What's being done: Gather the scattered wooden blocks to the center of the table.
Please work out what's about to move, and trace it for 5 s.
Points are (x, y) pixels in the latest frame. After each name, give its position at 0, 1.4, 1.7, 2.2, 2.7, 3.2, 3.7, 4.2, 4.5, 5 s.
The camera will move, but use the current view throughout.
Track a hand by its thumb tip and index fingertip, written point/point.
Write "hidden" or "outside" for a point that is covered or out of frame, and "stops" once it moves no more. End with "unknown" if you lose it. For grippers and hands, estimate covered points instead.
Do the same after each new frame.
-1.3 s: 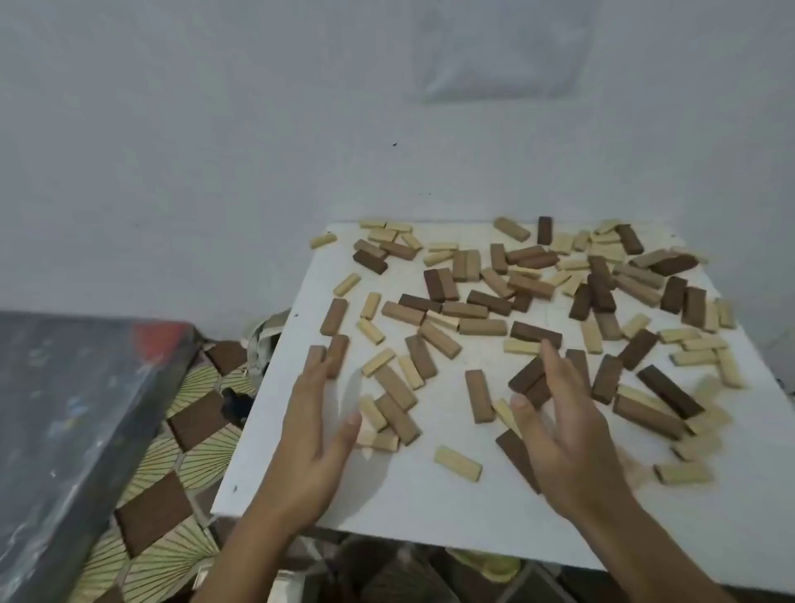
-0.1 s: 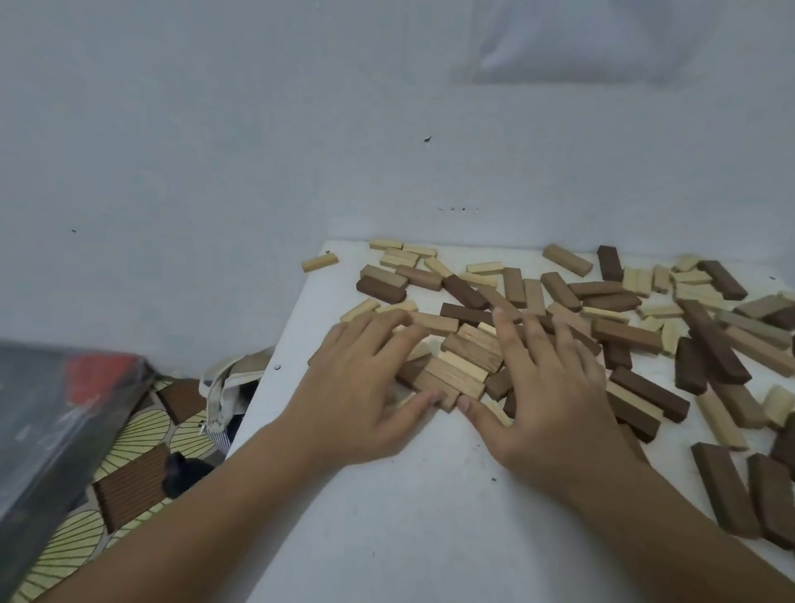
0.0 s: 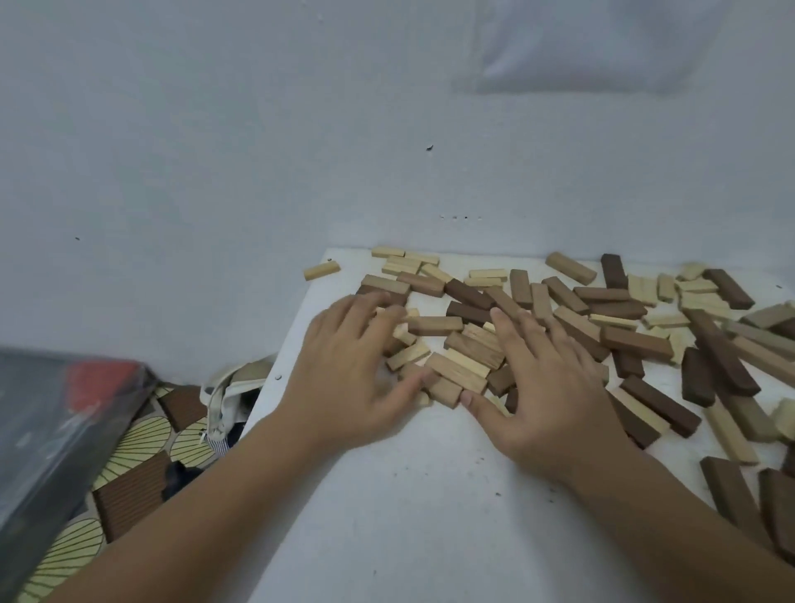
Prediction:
pile of mixed wooden blocks: (522, 342) (628, 339) (763, 410) (662, 373) (637, 363) (578, 362) (586, 360) (578, 354) (570, 357) (569, 355)
left hand: (428, 367)/(408, 314) (662, 446)/(576, 330) outside outside (735, 388)/(685, 332) (696, 310)/(622, 274) (693, 318)/(631, 290) (693, 320)/(632, 283) (665, 309)/(631, 289) (636, 300)/(617, 304)
right hand: (466, 391)/(498, 308) (723, 343)/(698, 303) outside outside outside outside outside (792, 293)/outside (780, 323)/(730, 298) (730, 291)/(684, 267)

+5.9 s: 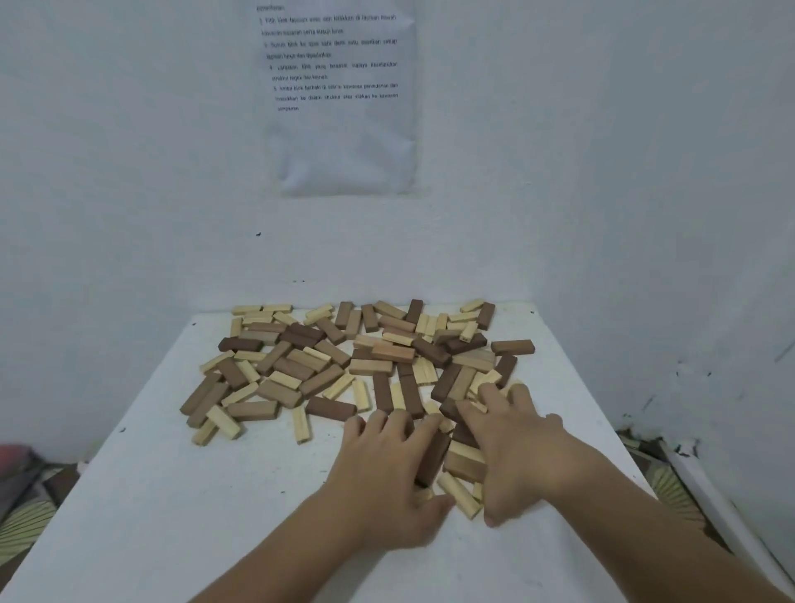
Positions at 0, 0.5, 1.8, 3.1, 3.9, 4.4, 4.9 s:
pile of mixed wooden blocks: (360, 373) (356, 368) (355, 361) (355, 361) (352, 357) (356, 357) (359, 358)
left hand: (450, 495)/(440, 412) (409, 468)/(418, 431) (416, 532)/(385, 419) (377, 462)/(369, 462) (319, 366)/(332, 347) (344, 353)/(345, 317) (357, 482)/(372, 476)
right hand: (495, 512)/(460, 406) (466, 476)/(442, 420) (483, 495)/(519, 390) (485, 513)/(498, 516) (416, 341)/(432, 352) (418, 325)/(409, 311) (518, 443)/(490, 422)

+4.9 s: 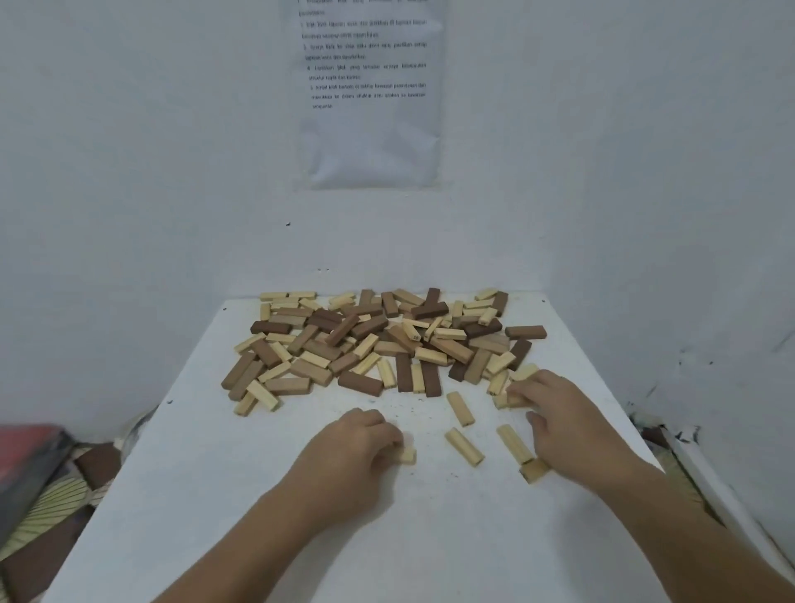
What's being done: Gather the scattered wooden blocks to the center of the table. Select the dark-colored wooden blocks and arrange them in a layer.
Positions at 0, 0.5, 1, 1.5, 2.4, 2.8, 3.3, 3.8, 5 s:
dark brown wooden block: (360, 383) (360, 383) (360, 383) (360, 383) (360, 383) (361, 386) (358, 404) (345, 512) (344, 521)
dark brown wooden block: (431, 378) (431, 378) (431, 378) (431, 378) (431, 380) (431, 382) (432, 381) (435, 410) (371, 517)
left hand: (388, 447)/(401, 443) (463, 454)/(488, 414) (474, 431)/(461, 420) (445, 429)/(426, 422) (341, 369)/(335, 344) (389, 385)/(348, 363) (371, 423)/(352, 408) (346, 541)/(358, 475) (352, 556)/(349, 471)
right hand: (533, 417)/(507, 399) (516, 438)/(511, 414) (510, 425)/(498, 399) (510, 424)/(503, 408) (440, 360)/(425, 352) (444, 400)/(431, 381) (434, 404)/(430, 387) (436, 441)/(445, 427) (368, 557)/(355, 478)

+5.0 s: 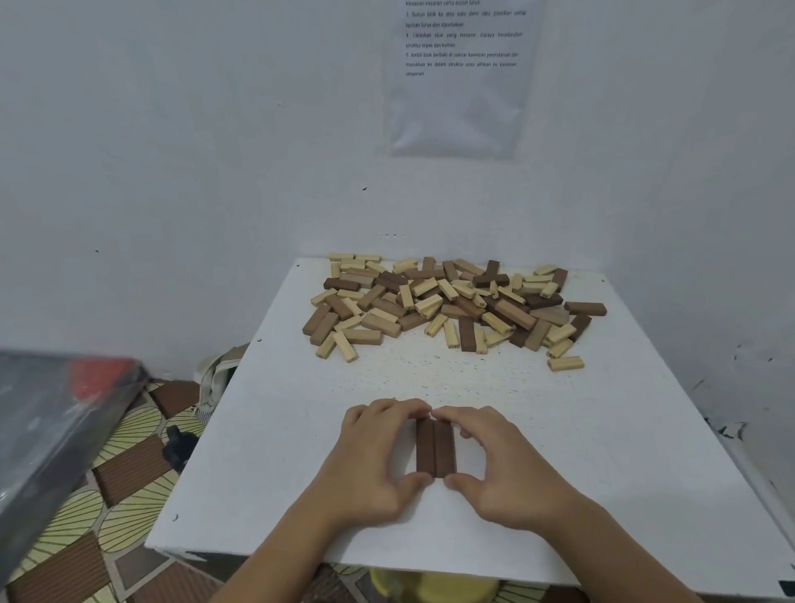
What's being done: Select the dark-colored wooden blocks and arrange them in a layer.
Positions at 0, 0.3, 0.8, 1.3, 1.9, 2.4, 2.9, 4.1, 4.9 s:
dark brown wooden block: (425, 446) (425, 445) (425, 445) (426, 446) (425, 448) (425, 449) (351, 435) (328, 429) hidden
dark brown wooden block: (445, 448) (444, 446) (444, 446) (444, 446) (444, 451) (443, 452) (367, 436) (342, 430) (349, 426)
dark brown wooden block: (467, 334) (467, 334) (467, 372) (462, 453) (462, 450) (462, 451) (390, 435) (367, 430) hidden
left hand: (430, 475)/(428, 408) (444, 477)/(431, 397) (439, 475)/(430, 396) (443, 477)/(432, 397) (443, 481)/(430, 401) (437, 485)/(412, 420) (363, 466)/(341, 401) (335, 459)/(327, 382) (437, 320)/(434, 308)
right hand: (443, 479)/(434, 413) (485, 381)/(470, 342) (485, 403)/(456, 358) (466, 485)/(452, 432) (450, 481)/(442, 402) (448, 483)/(448, 426) (370, 467)/(383, 426) (342, 461)/(346, 399) (525, 334)/(491, 289)

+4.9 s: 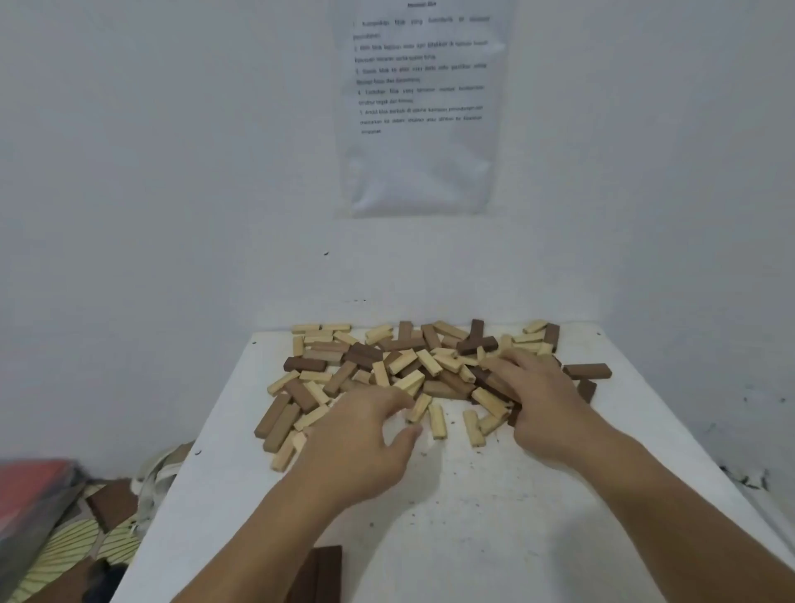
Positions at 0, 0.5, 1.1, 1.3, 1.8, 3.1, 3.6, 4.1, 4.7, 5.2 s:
medium brown wooden block: hidden hidden (471, 419) (482, 535) (488, 596) (487, 584) (486, 591) (486, 593) (484, 592) outside
light brown wooden block: hidden hidden (523, 415) (526, 506) (512, 590) (508, 577) (508, 577) (508, 577) (504, 580) outside
dark brown wooden block: hidden hidden hidden hidden hidden hidden (534, 550) (528, 568) (528, 574) (493, 592)
left hand: (421, 419)/(416, 398) (481, 393)/(443, 371) (485, 436)/(466, 384) (494, 561)/(472, 457) outside/(478, 521) outside/(490, 511) outside/(484, 511) outside/(484, 509) outside/(477, 521) outside/(424, 529)
right hand: (528, 418)/(481, 362) (514, 413)/(483, 359) (537, 440)/(501, 382) (538, 530)/(498, 468) outside/(482, 537) (514, 395)/(525, 411) (543, 571)/(546, 573) (546, 590)/(502, 507) outside/(483, 503) outside/(476, 527)

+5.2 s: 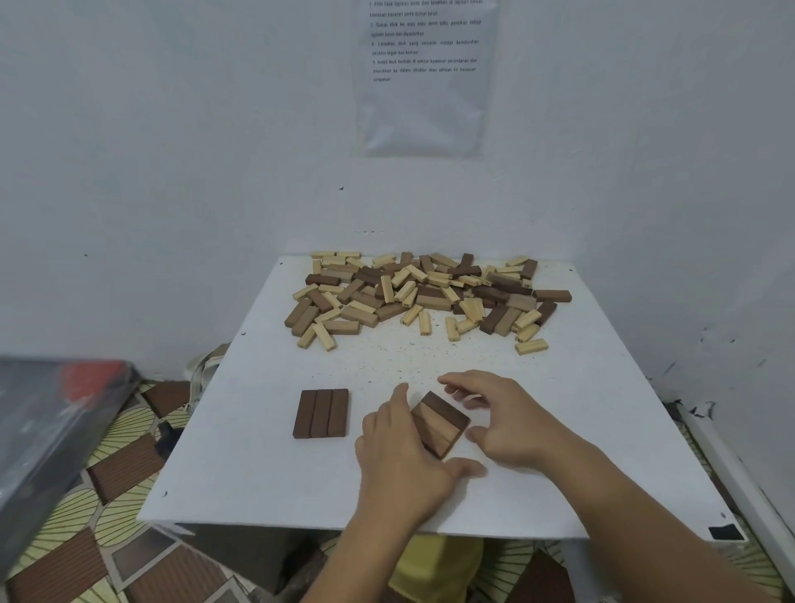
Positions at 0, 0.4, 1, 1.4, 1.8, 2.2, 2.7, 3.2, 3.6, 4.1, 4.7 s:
medium brown wooden block: (429, 436) (426, 438) (446, 448) stops
left hand: (483, 457)/(403, 376) (410, 436)/(434, 385) (441, 456)/(428, 398) (438, 454)/(427, 394) (411, 374)/(409, 351) (413, 372)/(426, 359) (414, 367)/(424, 353) (444, 429)/(422, 368) (448, 454)/(404, 386) (454, 458)/(407, 393) (438, 446)/(401, 383)
right hand: (470, 431)/(440, 378) (427, 451)/(449, 384) (456, 456)/(446, 396) (453, 457)/(445, 393) (464, 375)/(463, 352) (462, 371)/(449, 360) (471, 378)/(459, 355) (450, 442)/(456, 375) (450, 461)/(477, 393) (437, 480)/(464, 411) (444, 477)/(482, 391)

